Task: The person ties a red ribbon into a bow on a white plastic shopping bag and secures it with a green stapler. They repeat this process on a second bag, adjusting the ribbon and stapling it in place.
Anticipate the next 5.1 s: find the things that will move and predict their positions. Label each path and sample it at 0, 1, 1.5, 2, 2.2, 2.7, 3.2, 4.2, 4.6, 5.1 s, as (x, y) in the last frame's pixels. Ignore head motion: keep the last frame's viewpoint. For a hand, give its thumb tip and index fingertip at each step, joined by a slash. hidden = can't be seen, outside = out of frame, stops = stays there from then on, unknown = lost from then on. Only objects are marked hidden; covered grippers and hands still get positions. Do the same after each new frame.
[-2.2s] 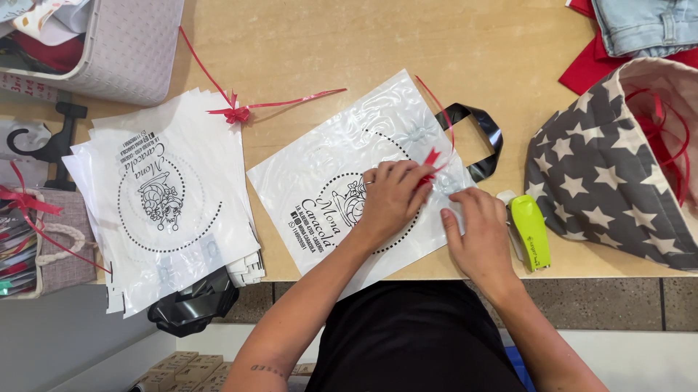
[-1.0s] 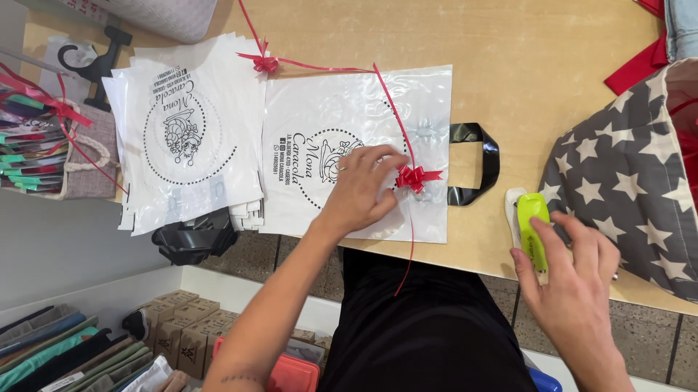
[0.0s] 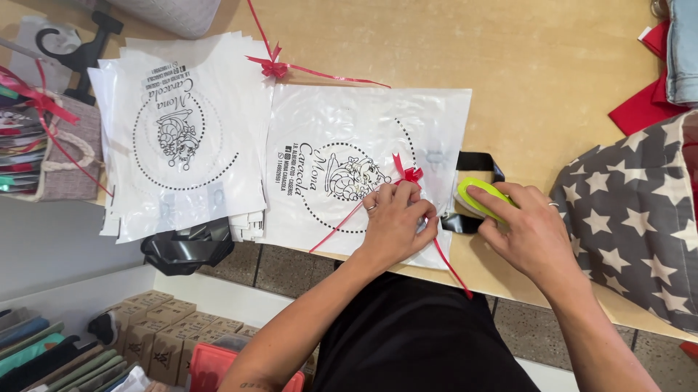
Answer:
lime green stapler: (487, 203) (470, 196) (461, 192) (470, 192) stops
red ribbon bow: (410, 175) (317, 87) (422, 178) (419, 182) (418, 184) (428, 191) stops
left hand: (434, 216)/(428, 218) (307, 93)/(306, 87) (412, 179)/(414, 177) (421, 187)/(409, 182) (414, 187)/(421, 176) (418, 195)/(428, 180) (422, 198)/(427, 181) (424, 195)/(419, 182) (422, 200)/(422, 182) (426, 199)/(432, 177)
right hand: (490, 217)/(471, 193) (467, 210)/(456, 178) (437, 176)/(432, 163) (454, 188)/(453, 169) (450, 212)/(456, 171) (453, 205)/(454, 177) stops

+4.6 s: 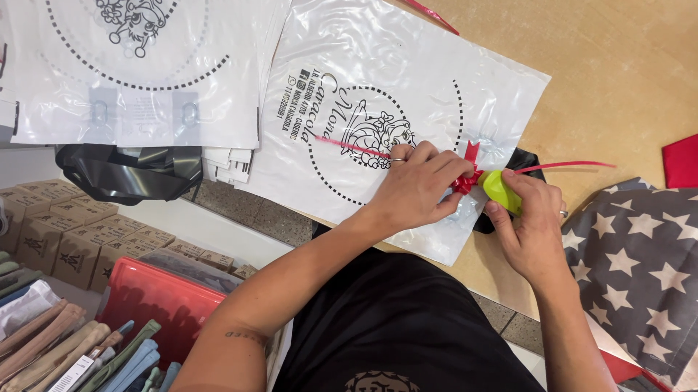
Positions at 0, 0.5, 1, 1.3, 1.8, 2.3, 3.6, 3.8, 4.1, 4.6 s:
right hand: (492, 206)/(505, 176) (493, 207)/(508, 175) (494, 205)/(510, 173) (494, 205)/(507, 175) (504, 205)/(519, 173) (500, 206)/(517, 176) (497, 206)/(512, 176) (497, 205)/(512, 174) (499, 205)/(514, 174) (494, 205)/(508, 176)

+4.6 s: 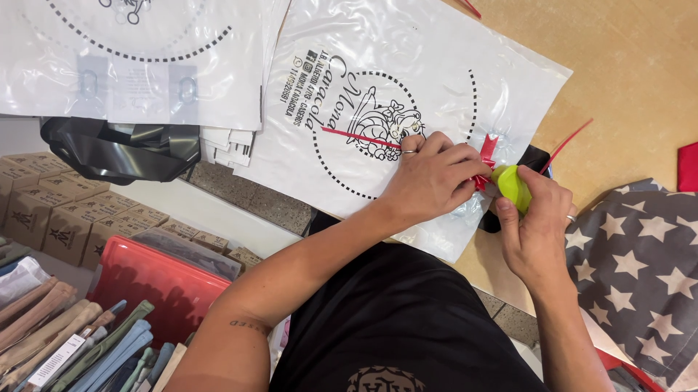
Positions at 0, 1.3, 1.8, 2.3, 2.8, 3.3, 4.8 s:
red ribbon bow: (482, 174) (457, 167) hidden hidden hidden hidden outside
red ribbon bow: hidden hidden outside outside outside (452, 166) (453, 200)
left hand: (472, 175)/(485, 172) (453, 174)/(460, 157) unknown
right hand: (504, 202)/(520, 172) (498, 200)/(519, 170) (498, 205)/(513, 174) (494, 207)/(516, 176) (496, 208)/(515, 174) (498, 210)/(511, 177) (499, 191)/(478, 168)

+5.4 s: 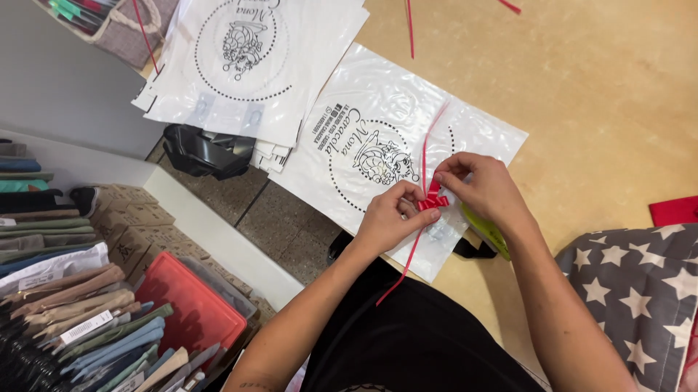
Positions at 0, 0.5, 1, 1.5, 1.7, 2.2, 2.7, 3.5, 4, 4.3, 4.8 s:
red ribbon bow: (433, 200) (444, 203) (439, 204) (438, 169) (438, 169) (444, 168) (453, 180) (436, 202) (435, 190) (436, 182) (436, 178)
left hand: (437, 217)/(422, 201) (449, 211)/(434, 203) (445, 226)/(436, 198) (429, 224)/(419, 197) (433, 199)/(430, 174) (436, 163)/(436, 145) (438, 175)/(442, 164) (433, 217)/(422, 202) (456, 209)/(435, 183) (455, 197)/(433, 166) (437, 203)/(431, 167)
right hand: (439, 178)/(440, 174) (471, 190)/(478, 174) (466, 225)/(470, 199) (466, 227)/(470, 200) (466, 227)/(470, 200) (465, 218)/(478, 187) (483, 180)/(472, 162) (442, 192)/(442, 179) (443, 178)/(447, 174) (446, 173)/(449, 168) (449, 170)/(451, 164)

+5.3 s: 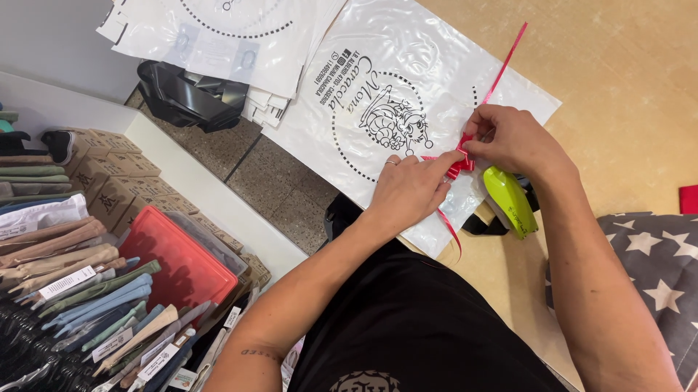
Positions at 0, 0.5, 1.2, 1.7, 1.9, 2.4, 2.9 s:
red ribbon bow: (460, 162) (457, 166) (463, 171) (466, 176) (465, 175) stops
left hand: (442, 184)/(456, 155) (409, 193)/(436, 180) (461, 188)/(471, 167) (469, 192)/(475, 167) (468, 190)/(476, 165) (471, 190)/(469, 170) (471, 189)/(473, 171)
right hand: (463, 151)/(470, 140) (463, 153)/(463, 143) (463, 154)/(466, 144) (485, 205)/(512, 160) (491, 206)/(502, 177) (494, 207)/(502, 179) (494, 206)/(496, 177)

